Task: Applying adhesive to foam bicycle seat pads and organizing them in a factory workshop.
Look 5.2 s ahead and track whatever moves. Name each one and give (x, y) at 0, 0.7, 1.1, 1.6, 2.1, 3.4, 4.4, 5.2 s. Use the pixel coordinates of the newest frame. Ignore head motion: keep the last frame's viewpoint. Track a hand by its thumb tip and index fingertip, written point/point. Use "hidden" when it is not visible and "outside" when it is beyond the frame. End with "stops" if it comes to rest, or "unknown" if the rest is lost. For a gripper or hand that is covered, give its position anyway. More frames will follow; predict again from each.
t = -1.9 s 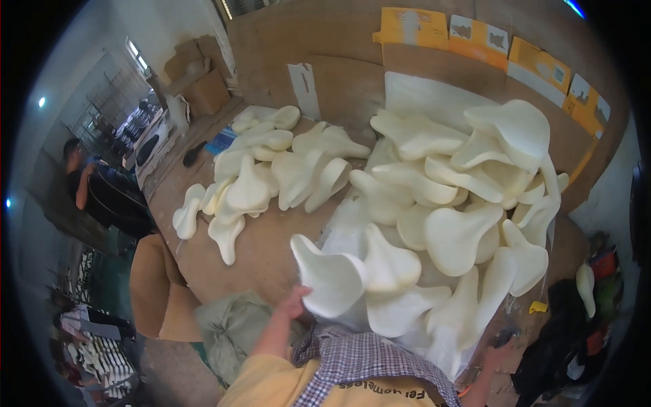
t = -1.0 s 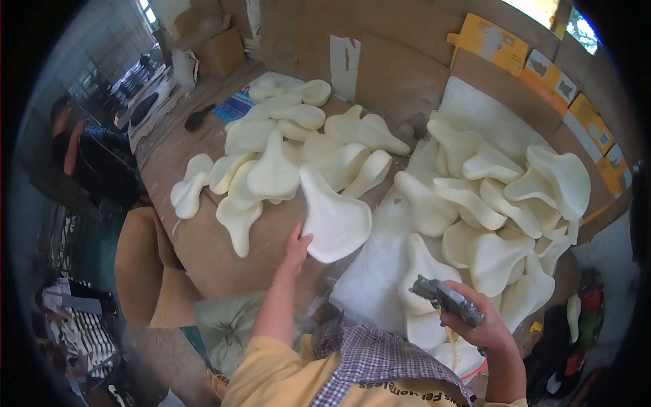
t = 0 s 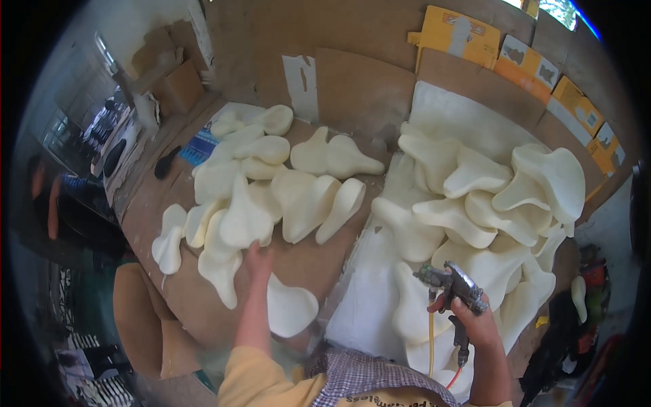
metal spray gun: (455, 286) (407, 281) (412, 300) (455, 279) (452, 280) (438, 252) (470, 351) (508, 368)
cream foam seat pad: (307, 203) (285, 203) (280, 218) (262, 208) (262, 208) hidden hidden hidden
cream foam seat pad: (343, 207) (343, 207) (343, 207) (358, 206) (328, 201) (266, 211) stops
cream foam seat pad: (351, 158) (351, 158) (351, 158) (351, 158) (351, 158) (350, 156) (351, 252) (328, 193)
left hand: (272, 252)/(256, 239) (261, 214)/(248, 201) (260, 229)/(246, 217) (371, 220)/(358, 195) (309, 199)/(299, 186) (343, 181)/(321, 166) (333, 269)/(323, 247) (397, 324)/(401, 296)
right hand: (454, 301)/(448, 275) (402, 302)/(399, 272) (410, 321)/(407, 287) (449, 295)/(453, 265) (440, 302)/(445, 270) (440, 260)/(434, 258) (461, 371)/(467, 341) (498, 385)/(507, 355)

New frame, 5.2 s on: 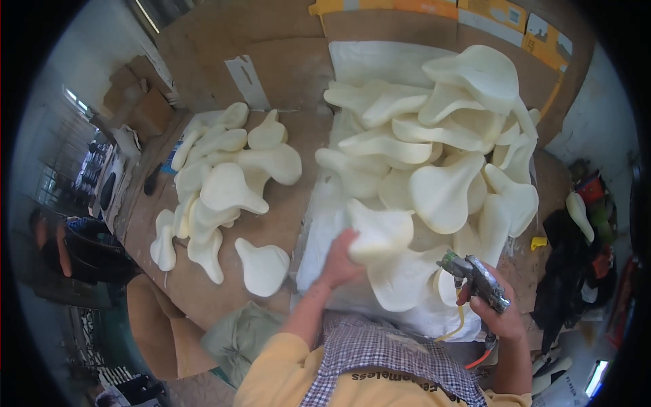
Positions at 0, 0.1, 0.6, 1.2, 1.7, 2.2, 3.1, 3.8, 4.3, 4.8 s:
metal spray gun: (476, 280) (478, 294) (481, 301) (493, 309) (491, 343) (486, 375) (466, 406) (406, 400) outside hidden
cream foam seat pad: (379, 230) (337, 193) (308, 204) (235, 193) (267, 205) stops
cream foam seat pad: (405, 278) (405, 278) (405, 278) (405, 278) (405, 278) (377, 276) hidden hidden hidden hidden
cream foam seat pad: hidden hidden hidden hidden (427, 363) (427, 363) (427, 363) (416, 360) (416, 374) (442, 321)
left hand: (359, 263)/(352, 231) (318, 225)/(310, 204) (277, 212)/(287, 211) (253, 231)/(263, 229) (356, 268)/(353, 261) (345, 281)/(340, 263) (415, 339)/(421, 333) (422, 353)/(433, 347) (411, 364)/(418, 354) (403, 341)/(401, 318)
right hand: (469, 303)/(471, 264) (473, 316)/(476, 276) (474, 327)/(477, 292) (486, 330)/(490, 297) (482, 361)/(493, 328) (473, 393)/(489, 361) outside/(461, 401) (402, 400)/(408, 400) outside unknown

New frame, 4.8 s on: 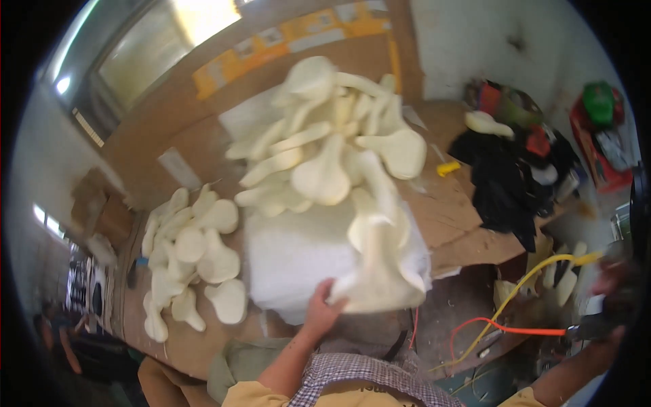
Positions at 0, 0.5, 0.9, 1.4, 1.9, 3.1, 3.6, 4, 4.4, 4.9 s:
metal spray gun: (610, 295) (330, 284) (364, 247) (425, 226) (335, 227) (291, 190) (255, 184) (280, 189) (279, 177) (263, 190)
cream foam seat pad: (378, 270) (264, 246) (225, 256) (218, 272) (218, 272) (218, 272) (218, 272) (218, 272) (218, 272) hidden
cream foam seat pad: (381, 226) (381, 226) (381, 226) (379, 229) (254, 228) hidden hidden hidden hidden hidden
cream foam seat pad: (273, 166) (273, 166) (273, 166) (273, 166) (273, 166) (250, 188) (247, 222) (182, 205) stops
cream foam seat pad: (270, 140) (270, 140) (270, 140) (270, 140) (270, 140) (270, 140) (270, 140) (270, 140) (264, 147) (226, 203)
left hand: (345, 298)/(334, 280) (257, 275)/(245, 265) (235, 281)/(227, 285) (367, 248)/(364, 237) (251, 256)/(241, 243) (248, 196)/(253, 196) (227, 223)/(232, 220) (203, 210)/(214, 209) (272, 166)/(273, 169) (222, 217)/(221, 217)
right hand: (608, 326)/(603, 254) (336, 304)/(324, 272) (365, 268)/(355, 237) (423, 242)/(421, 216) (340, 243)/(327, 221) (290, 206)/(291, 179) (254, 201)/(251, 178) (277, 205)/(279, 184) (277, 194)/(277, 170) (262, 205)/(259, 184)

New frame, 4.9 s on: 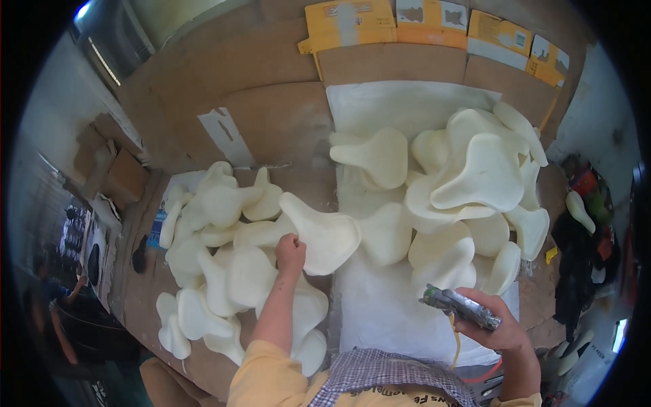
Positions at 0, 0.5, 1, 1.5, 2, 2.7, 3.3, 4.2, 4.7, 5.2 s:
metal spray gun: (461, 306) (467, 303) (479, 272) (484, 270) (476, 276) (487, 259) (490, 286) (478, 320) (470, 361) (501, 337)
cream foam seat pad: (320, 236) (326, 237) (280, 198) (242, 164) (242, 164) (242, 164) hidden hidden hidden hidden
cream foam seat pad: (376, 155) (376, 155) (376, 155) (364, 189) (286, 191) (195, 167) hidden hidden hidden hidden
cream foam seat pad: (346, 139) (346, 139) (346, 139) (346, 139) (346, 139) (352, 177) (235, 177) (254, 190) hidden hidden
cream foam seat pad: (384, 233) (384, 233) (384, 233) (384, 233) (384, 233) (384, 233) (384, 233) (354, 265) (361, 255) (299, 210)
left hand: (299, 243)/(297, 242) (303, 242)/(302, 240) (364, 183)/(361, 186) (331, 204)/(331, 199) (261, 220)/(259, 220) (339, 202)/(328, 186) (329, 222)/(324, 208) (323, 254)/(314, 241) (340, 271)/(337, 245) (291, 238)/(295, 230)
right hand: (457, 330)/(456, 293) (463, 329)/(462, 293) (476, 295)/(479, 259) (478, 294)/(478, 255) (473, 303)/(470, 264) (482, 282)/(483, 245) (482, 312)/(489, 271) (466, 342)/(475, 307) (463, 380)/(469, 348) (489, 359)/(501, 322)

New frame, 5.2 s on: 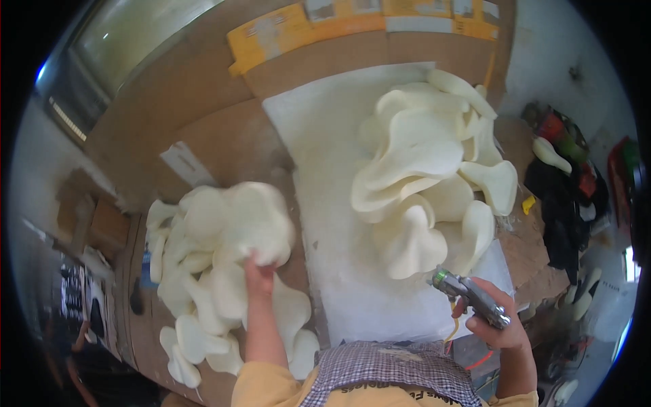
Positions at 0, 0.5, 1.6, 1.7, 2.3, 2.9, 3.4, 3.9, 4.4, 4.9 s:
metal spray gun: (471, 296) (507, 290) (445, 313) (436, 326) (473, 286) (471, 278) (466, 297) (472, 298) (450, 302) (472, 282)
cream foam seat pad: (254, 222) (215, 210) stops
cream foam seat pad: (419, 149) (416, 151) (280, 244) (277, 246) (160, 253) (160, 253) (160, 253) (160, 253) (160, 253) hidden
cream foam seat pad: hidden (390, 125) (390, 125) (390, 125) (390, 125) (283, 189) (266, 210) (190, 270) stops
cream foam seat pad: (384, 197) (384, 197) (384, 197) (384, 197) (384, 197) (384, 197) (384, 197) (367, 193) (272, 230) (161, 235)
left hand: (254, 250)/(258, 242) (380, 151)/(371, 142) (274, 259)/(276, 261) (270, 260)/(270, 260) (342, 150)/(337, 144) (288, 219)/(279, 209) (272, 233)/(263, 227) (350, 220)/(342, 212) (259, 240)/(248, 227) (318, 217)/(322, 224)
right hand: (465, 322)/(466, 281) (500, 318)/(507, 275) (444, 337)/(438, 301) (440, 344)/(429, 312) (470, 309)/(469, 272) (467, 311)/(467, 259) (456, 328)/(453, 287) (466, 325)/(469, 283) (449, 330)/(440, 293) (470, 310)/(470, 268)

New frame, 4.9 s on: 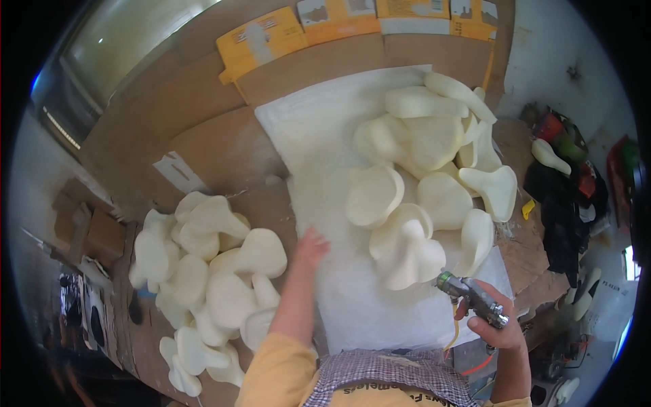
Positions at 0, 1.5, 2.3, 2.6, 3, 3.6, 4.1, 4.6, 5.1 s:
metal spray gun: (472, 297) (511, 342) (504, 328) (525, 305) (533, 302) (544, 296) (563, 290) (560, 301) (575, 279)
cream foam seat pad: (397, 226) (409, 289) (356, 312) (356, 306) hidden hidden hidden hidden hidden
cream foam seat pad: (374, 195) (374, 195) (374, 195) (374, 195) (393, 234) (388, 254) hidden hidden hidden
cream foam seat pad: (474, 239) (474, 239) (474, 239) (474, 239) (474, 239) (474, 239) (473, 241) (394, 262) (217, 280)
left hand: (313, 226)/(318, 232) (367, 276)/(362, 244) (348, 330)/(323, 315) (339, 326)/(317, 309) (368, 251)/(360, 251) (352, 282)/(332, 275) (456, 242)/(435, 224) (371, 279)/(351, 268) (301, 270)/(300, 257)
right hand: (469, 326)/(470, 283) (502, 364)/(510, 330) (506, 344)/(496, 323) (527, 325)/(519, 301) unknown

